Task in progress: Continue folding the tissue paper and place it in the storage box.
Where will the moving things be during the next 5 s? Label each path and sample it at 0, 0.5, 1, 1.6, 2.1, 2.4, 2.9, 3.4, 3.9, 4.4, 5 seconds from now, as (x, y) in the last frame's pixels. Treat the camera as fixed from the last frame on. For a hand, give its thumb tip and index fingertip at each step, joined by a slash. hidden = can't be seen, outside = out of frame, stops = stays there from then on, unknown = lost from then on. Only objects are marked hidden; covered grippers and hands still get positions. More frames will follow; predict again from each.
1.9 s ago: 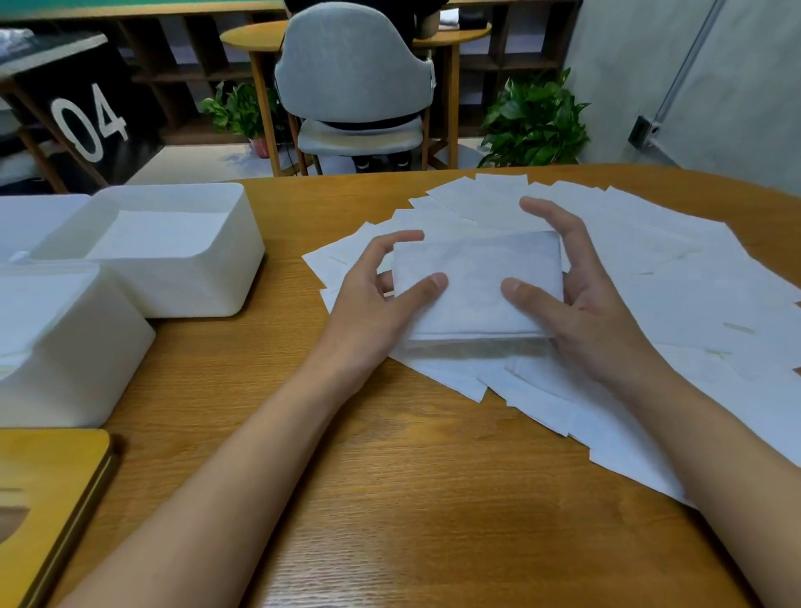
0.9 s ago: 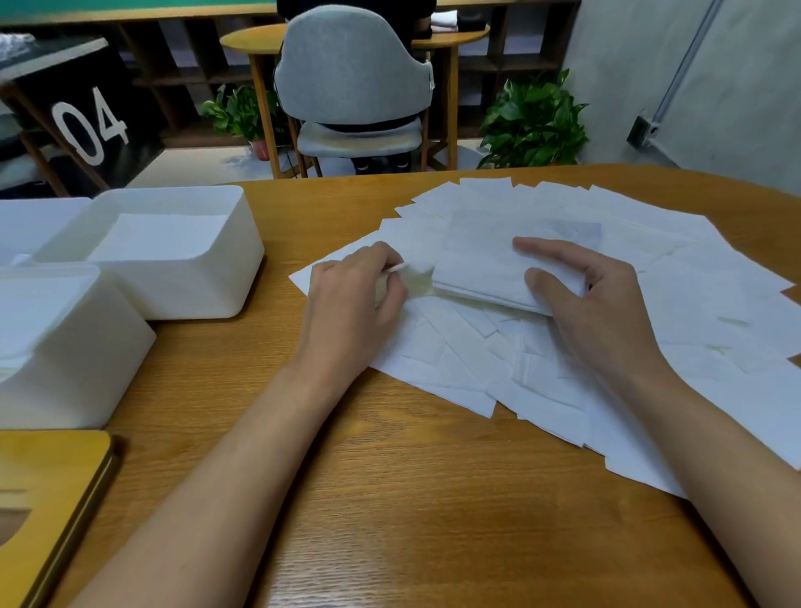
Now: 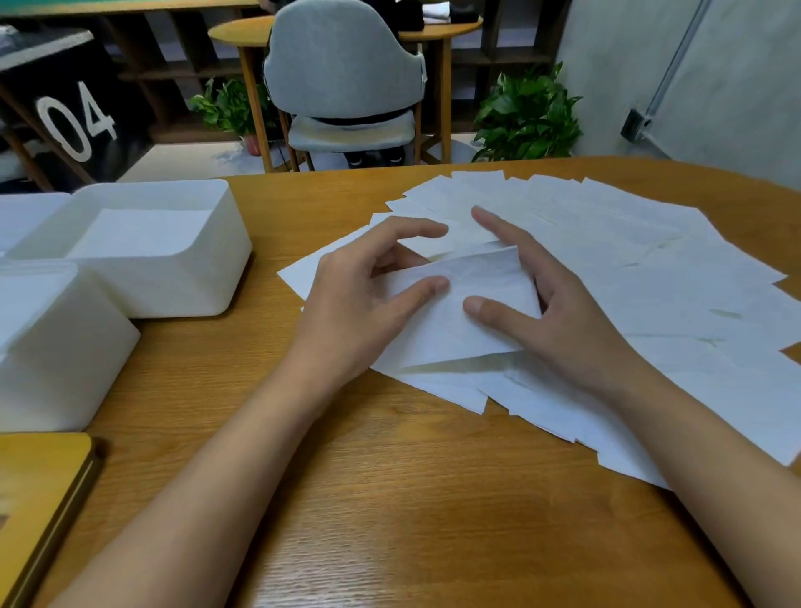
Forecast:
stack of white tissues: (461, 305) (460, 306) (465, 277) (512, 255) (507, 257) (513, 248) (486, 255) (461, 303) (463, 303) (479, 279) (461, 296)
left hand: (442, 281)/(439, 233) (447, 280)/(437, 236) (426, 264)/(404, 215) (412, 299)/(407, 269) (388, 286)/(402, 277) (399, 289)/(412, 294) (448, 284)/(441, 253) (445, 273)/(439, 247) (448, 272)/(438, 245) (468, 270)/(429, 219) (451, 299)/(425, 220)
right hand: (470, 301)/(473, 219) (471, 300)/(484, 204) (491, 279)/(485, 215) (531, 262)/(512, 234) (525, 265)/(506, 237) (532, 260)/(514, 229) (489, 279)/(481, 270) (465, 307)/(486, 204) (472, 293)/(489, 202) (506, 261)/(537, 181) (474, 301)/(513, 194)

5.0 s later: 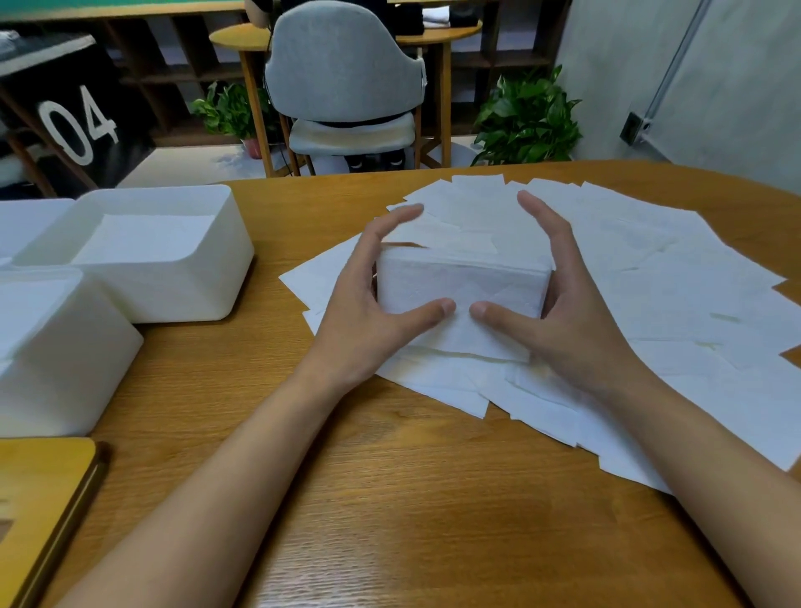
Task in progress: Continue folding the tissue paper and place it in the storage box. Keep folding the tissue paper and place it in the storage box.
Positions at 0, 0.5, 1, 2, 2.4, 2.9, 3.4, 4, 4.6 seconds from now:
stack of white tissues: (462, 301) (435, 299) (363, 325) (74, 202) (99, 225) (117, 236) (104, 217) stops
left hand: (451, 304)/(425, 226) (399, 260)/(386, 226) (359, 302)/(359, 267) (92, 210)/(85, 178) (107, 243)/(116, 215) (118, 246)/(134, 217) (195, 210)/(209, 188) (398, 328)/(398, 271) (371, 297)/(377, 297)
right hand: (475, 306)/(513, 200) (486, 303)/(473, 259) (438, 315)/(425, 268) (159, 220)/(180, 170) (168, 252)/(191, 208) (177, 251)/(197, 218) (231, 219)/(238, 175) (410, 313)/(401, 278) (415, 323)/(413, 281)

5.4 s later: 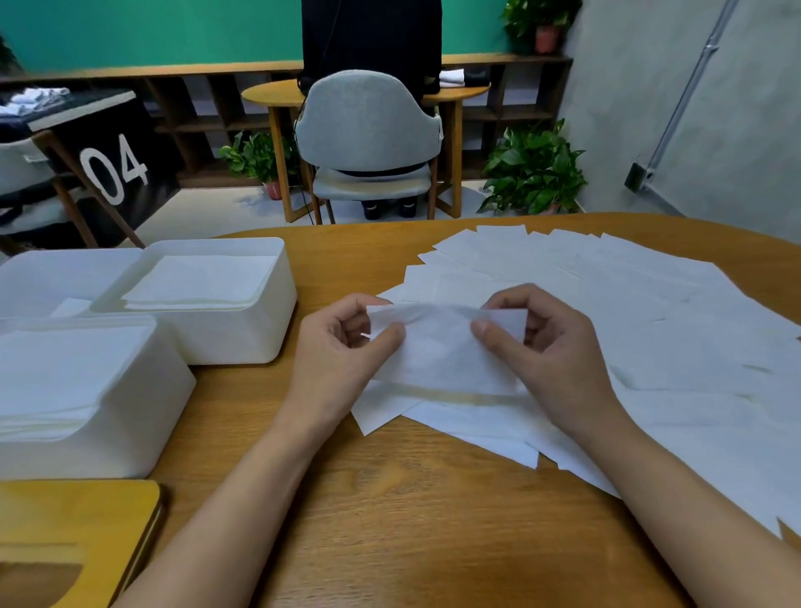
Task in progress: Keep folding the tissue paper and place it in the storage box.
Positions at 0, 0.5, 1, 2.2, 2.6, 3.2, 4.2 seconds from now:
stack of white tissues: (447, 350) (481, 322) (487, 299) (443, 365) (445, 358) (486, 318) (477, 312)
left hand: (396, 329)/(396, 322) (439, 366)/(409, 304) (410, 364)/(421, 361) (436, 340)/(419, 300) (429, 334)/(415, 300) (469, 411)/(456, 372) (424, 370)/(436, 363)
right hand: (477, 327)/(485, 313) (508, 328)/(485, 316) (516, 318)/(489, 291) (464, 349)/(449, 299) (474, 340)/(458, 335) (512, 325)/(487, 303) (485, 324)/(475, 298)

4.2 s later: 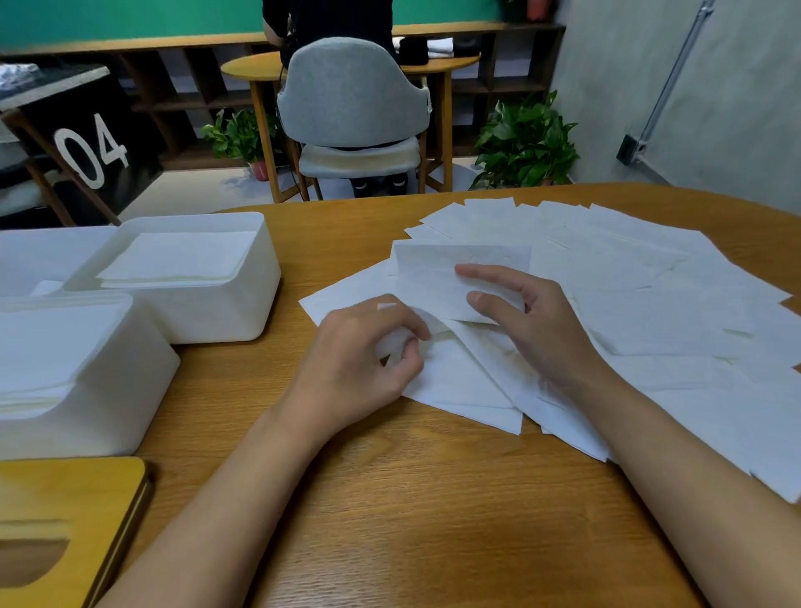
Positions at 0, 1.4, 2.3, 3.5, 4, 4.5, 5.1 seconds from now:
stack of white tissues: (461, 282) (440, 312) (456, 283) (434, 334) (438, 315) (456, 289) (446, 307)
left hand: (408, 341)/(419, 334) (405, 304)/(386, 262) (417, 316)/(420, 330) (418, 317)/(417, 304) (396, 297)/(402, 300) (401, 302)/(396, 297) (427, 315)/(404, 261)
right hand: (469, 295)/(458, 268) (462, 309)/(450, 283) (480, 277)/(461, 280) (466, 290)/(454, 298) (468, 287)/(458, 277) (509, 286)/(477, 289) (448, 299)/(445, 304)

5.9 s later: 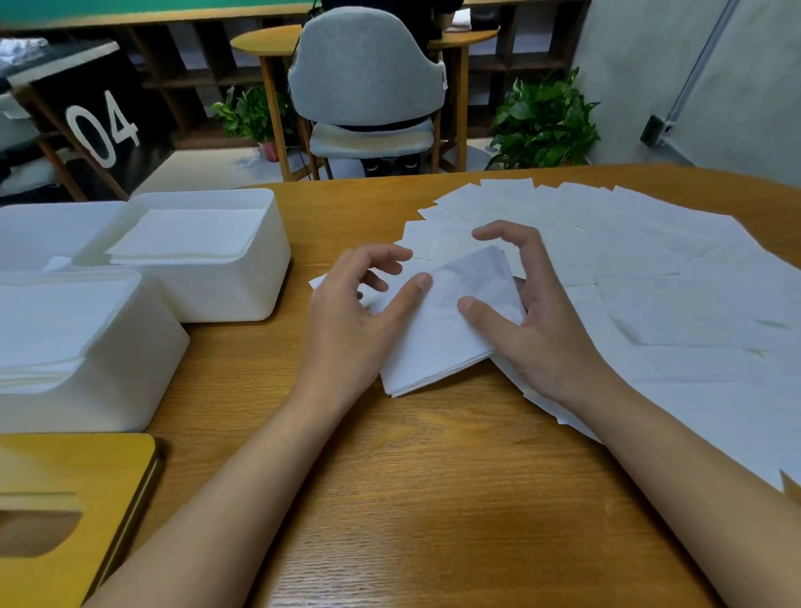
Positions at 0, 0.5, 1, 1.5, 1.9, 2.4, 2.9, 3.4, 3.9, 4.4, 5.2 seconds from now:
stack of white tissues: (447, 318) (466, 295) (492, 267) (453, 261) (442, 322) (457, 301) (491, 267) (490, 261) (462, 271) (448, 319) (514, 260)
left hand: (422, 277)/(410, 258) (401, 277)/(391, 249) (378, 310)/(389, 299) (409, 307)/(426, 291) (425, 296)/(421, 262) (410, 276)/(404, 252) (429, 307)/(415, 263) (478, 348)/(490, 338) (424, 297)/(432, 300) (430, 297)/(425, 275) (474, 346)/(494, 327)
right hand: (463, 301)/(475, 239) (491, 297)/(466, 282) (510, 276)/(487, 256) (457, 309)/(453, 280) (455, 310)/(445, 266) (485, 280)/(494, 252) (511, 272)/(492, 255) (513, 270)/(492, 249) (496, 263)/(463, 278) (460, 311)/(457, 244) (537, 266)/(506, 249)

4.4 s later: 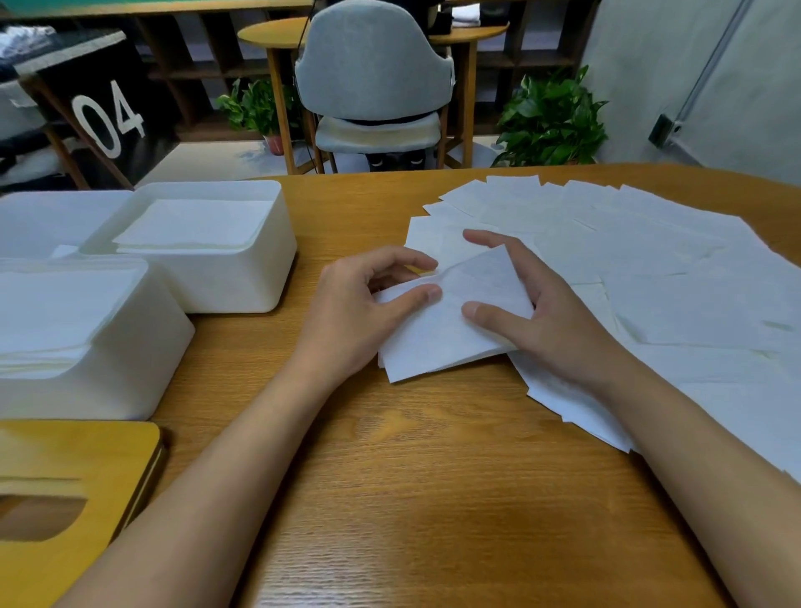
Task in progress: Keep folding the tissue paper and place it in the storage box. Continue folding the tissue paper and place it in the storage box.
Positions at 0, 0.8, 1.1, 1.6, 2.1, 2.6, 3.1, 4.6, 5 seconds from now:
stack of white tissues: (453, 313) (520, 256) (519, 257) (491, 268) (475, 284) (455, 323) (459, 303) (277, 237) (184, 194)
left hand: (435, 291)/(431, 269) (479, 341)/(498, 323) (500, 362)/(507, 346) (470, 319)/(467, 323) (440, 285)/(429, 250) (447, 298)/(438, 277) (417, 254)/(409, 238) (217, 233)/(217, 199) (127, 188)/(130, 172)
right hand: (466, 306)/(464, 238) (544, 262)/(512, 245) (543, 263)/(511, 246) (509, 257)/(484, 268) (485, 287)/(478, 262) (467, 305)/(471, 215) (481, 285)/(499, 203) (343, 243)/(347, 182) (218, 202)/(238, 156)

